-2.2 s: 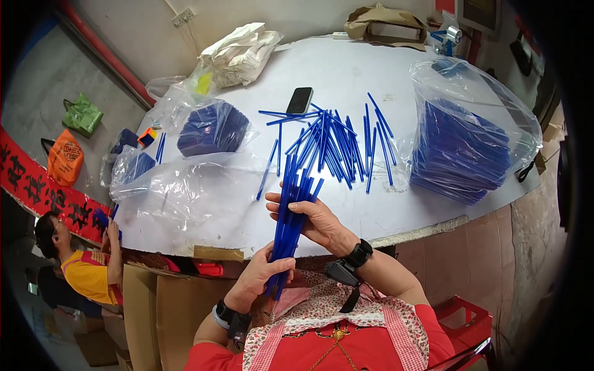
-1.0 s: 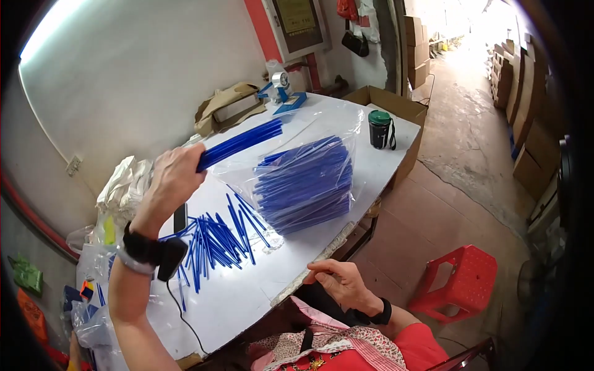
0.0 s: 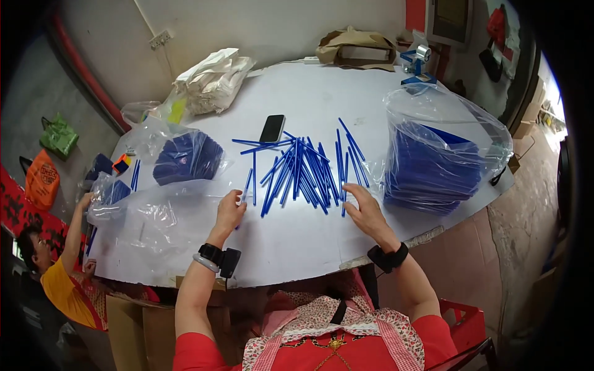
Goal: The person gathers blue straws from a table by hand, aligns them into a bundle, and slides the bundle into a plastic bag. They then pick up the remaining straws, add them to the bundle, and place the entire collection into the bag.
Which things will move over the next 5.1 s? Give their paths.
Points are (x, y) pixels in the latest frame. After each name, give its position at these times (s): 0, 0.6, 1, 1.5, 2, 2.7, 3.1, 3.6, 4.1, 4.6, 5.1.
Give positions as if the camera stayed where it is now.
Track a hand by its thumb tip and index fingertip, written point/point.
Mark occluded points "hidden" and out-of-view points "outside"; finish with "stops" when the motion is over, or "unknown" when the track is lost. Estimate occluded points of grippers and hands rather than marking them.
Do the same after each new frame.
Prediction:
large bunch of blue straws: (304, 172) (304, 172) (308, 174) (308, 174) (303, 173) (313, 175) (312, 175) (312, 175) (309, 177) (300, 171) (258, 141)
left hand: (244, 202)/(242, 192) (232, 180)/(233, 175) (256, 150)/(261, 142) (240, 148)/(241, 146) (267, 176)/(267, 174) (276, 172)/(275, 171) (271, 171)/(272, 173) (237, 181)/(239, 184) (274, 168)/(267, 178) (308, 158)/(304, 166) (282, 150)/(260, 137)
right hand: (346, 206)/(344, 190) (365, 162)/(367, 149) (360, 165)/(360, 155) (349, 162)/(349, 154) (319, 153)/(316, 148) (353, 155)/(350, 151) (354, 153)/(351, 148) (356, 152)/(359, 145) (336, 157)/(351, 146) (294, 177)/(300, 165) (268, 162)/(275, 131)

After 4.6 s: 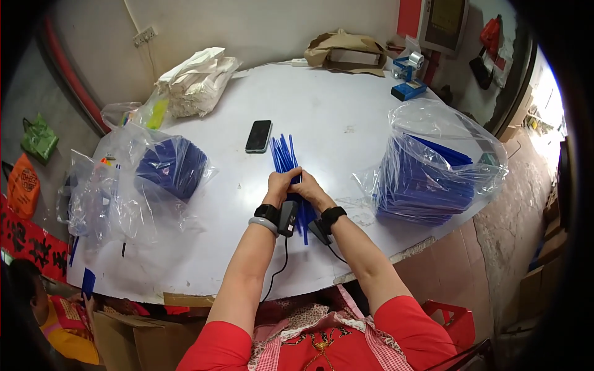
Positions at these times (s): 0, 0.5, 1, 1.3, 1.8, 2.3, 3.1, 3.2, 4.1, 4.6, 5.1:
large bunch of blue straws: (291, 181) (251, 153) (280, 187) (280, 187) (279, 193) (247, 208) (253, 208) (257, 204) (260, 207) (276, 269) (283, 255)
left hand: (300, 167)/(295, 175) (278, 164)/(253, 149) (294, 199)/(269, 181) (295, 201)/(264, 178) (293, 208)/(258, 180) (269, 212)/(247, 194) (270, 212)/(246, 199) (268, 208)/(244, 199) (267, 209)/(244, 200) (284, 266)/(286, 260) (284, 246)/(288, 240)
right hand: (285, 188)/(291, 175) (262, 176)/(269, 142) (297, 182)/(283, 177) (292, 185)/(279, 183) (295, 189)/(283, 179) (254, 223)/(252, 190) (254, 226)/(256, 200) (256, 229)/(257, 201) (258, 228)/(259, 203) (275, 290)/(275, 262) (293, 258)/(294, 244)

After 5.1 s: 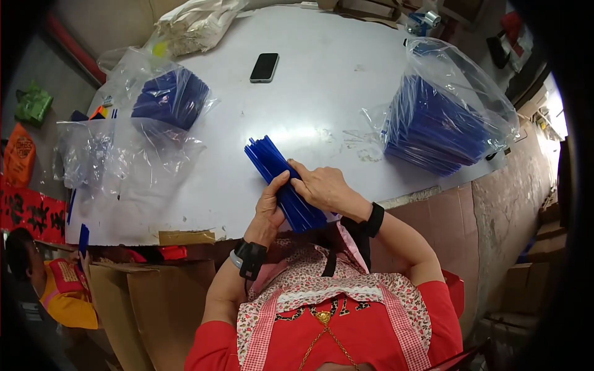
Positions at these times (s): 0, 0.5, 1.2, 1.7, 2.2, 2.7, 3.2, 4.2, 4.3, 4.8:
large bunch of blue straws: (285, 184) (294, 150) (290, 146) stops
left hand: (287, 172)/(291, 168) (289, 134)/(300, 133) (285, 133)/(293, 129) (283, 135)/(290, 130) (283, 134)/(289, 129) (288, 138)/(292, 134) (288, 138)/(289, 130) (297, 135)/(300, 129) (292, 137)/(295, 130) (293, 139)/(295, 135)
right hand: (296, 185)/(297, 172) (311, 134)/(307, 132) (323, 124)/(318, 119) (330, 122)/(330, 107) (320, 122)/(323, 106) (304, 149)/(301, 127) (320, 131)/(319, 112) (342, 125)/(336, 113) (341, 120)/(337, 109) (304, 148)/(304, 136)

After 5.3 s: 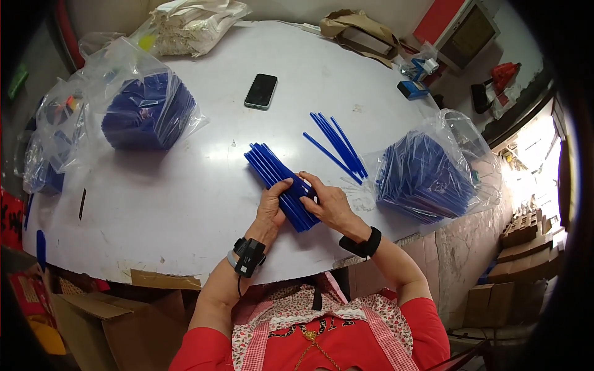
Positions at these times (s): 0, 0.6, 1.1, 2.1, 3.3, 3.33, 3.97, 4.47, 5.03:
right hand: (303, 199)/(303, 177) (311, 189)/(309, 170) (327, 170)/(327, 153) (313, 184)/(311, 170) (300, 200)/(297, 177) (300, 200)/(296, 177) (325, 167)/(326, 147) (300, 195)/(301, 182) (328, 165)/(330, 152)

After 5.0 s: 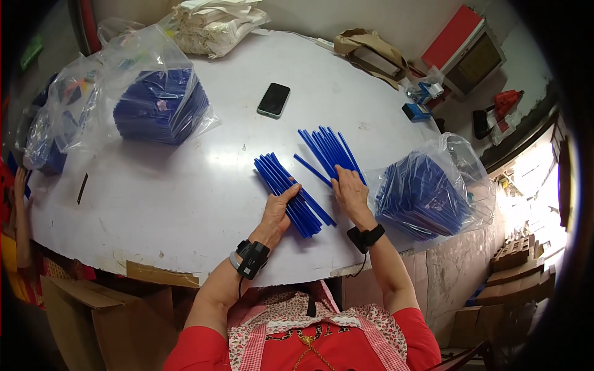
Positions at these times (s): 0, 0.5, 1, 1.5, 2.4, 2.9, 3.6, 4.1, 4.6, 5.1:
left hand: (298, 185)/(294, 180) (296, 187)/(295, 180) (296, 187)/(292, 182) (292, 185)/(290, 179) (290, 184)/(289, 181) (290, 183)/(289, 176) (292, 191)/(290, 175) (294, 197)/(292, 174) (289, 199)/(292, 167) (294, 201)/(298, 170)
right hand: (332, 177)/(335, 165) (302, 205)/(300, 203) (327, 181)/(334, 177) (306, 201)/(304, 190) (310, 200)/(309, 185) (305, 207)/(305, 191) (312, 202)/(312, 187) (332, 185)/(336, 170) (298, 211)/(293, 218) (334, 184)/(336, 181)

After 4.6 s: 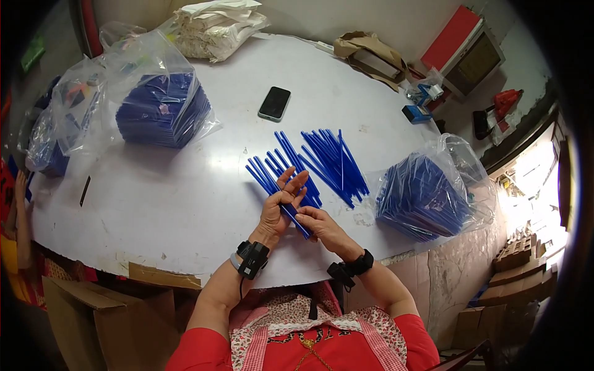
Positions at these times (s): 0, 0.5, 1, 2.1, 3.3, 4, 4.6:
large bunch of blue straws: (280, 195) (289, 197) (313, 170) (341, 166) (344, 128) (352, 130) (352, 130)
left hand: (290, 201)/(294, 170) (296, 204)/(299, 173) (296, 184)/(300, 175) (264, 163)/(258, 151) (313, 134)/(308, 135) (273, 99)/(272, 96) (147, 62)/(152, 44)
right hand: (299, 213)/(295, 220) (335, 186)/(337, 183) (300, 220)/(302, 199) (309, 196)/(305, 188) (327, 144)/(350, 129) (334, 244)/(335, 225) (340, 248)/(341, 234)

